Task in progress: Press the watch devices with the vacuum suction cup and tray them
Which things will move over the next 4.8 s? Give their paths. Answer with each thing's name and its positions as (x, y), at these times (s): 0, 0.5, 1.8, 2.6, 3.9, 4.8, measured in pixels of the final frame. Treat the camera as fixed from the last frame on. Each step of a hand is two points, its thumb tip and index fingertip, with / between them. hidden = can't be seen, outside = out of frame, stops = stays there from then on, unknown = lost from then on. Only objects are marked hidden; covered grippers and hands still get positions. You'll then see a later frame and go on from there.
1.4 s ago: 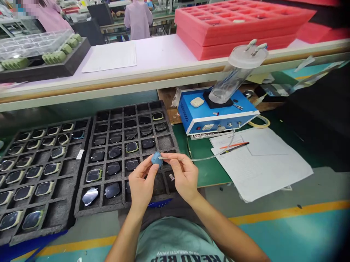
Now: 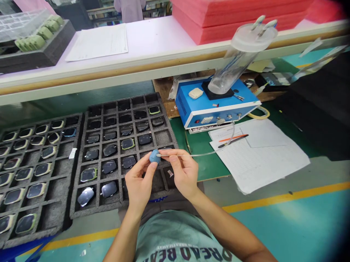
small blue watch-shaped piece: (155, 156) (155, 157) (153, 154) (154, 156) (155, 155) (147, 156)
clear vacuum tube with metal nozzle: (191, 156) (191, 156) (193, 151) (192, 154) (193, 153) (184, 149)
right hand: (172, 156)/(166, 154) (172, 156)/(166, 154) (171, 152)/(163, 150) (170, 155)/(164, 153) (171, 153)/(164, 152) (148, 158)/(148, 153)

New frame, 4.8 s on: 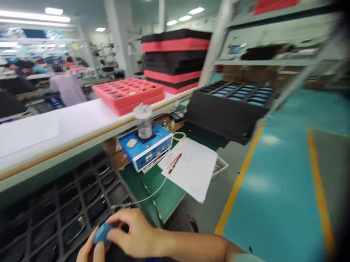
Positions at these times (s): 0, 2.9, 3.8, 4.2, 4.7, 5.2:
small blue watch-shaped piece: (103, 234) outside (112, 231) (113, 229) stops
clear vacuum tube with metal nozzle: (139, 202) (136, 217) (146, 208) stops
right hand: (103, 237)/(104, 229) (126, 234)/(127, 224) (124, 223)/(121, 222) (125, 222)/(122, 221) stops

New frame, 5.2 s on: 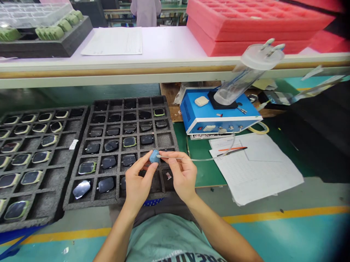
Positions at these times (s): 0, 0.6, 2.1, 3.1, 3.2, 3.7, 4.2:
clear vacuum tube with metal nozzle: (192, 159) (201, 155) (214, 154) (206, 157) (206, 157) (213, 155) (213, 155)

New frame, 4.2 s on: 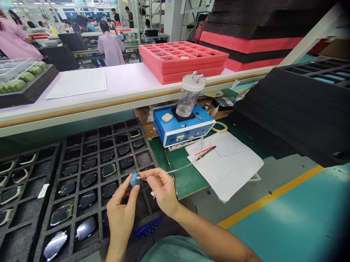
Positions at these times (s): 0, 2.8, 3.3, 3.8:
clear vacuum tube with metal nozzle: (170, 172) outside outside hidden
black foam tray of light-rimmed watches: (22, 199) (22, 199) (22, 199) outside
left hand: (138, 185)/(131, 174) (133, 247)/(134, 221) outside outside
right hand: (148, 176)/(145, 176) (167, 179)/(168, 167) (186, 180)/(190, 174) (119, 220)/(121, 201)

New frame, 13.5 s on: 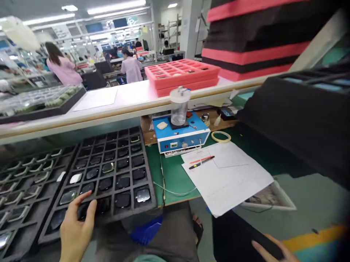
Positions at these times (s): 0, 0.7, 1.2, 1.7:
black foam tray of light-rimmed watches: (27, 193) outside outside outside
left hand: (103, 199)/(97, 191) (4, 258)/outside outside outside

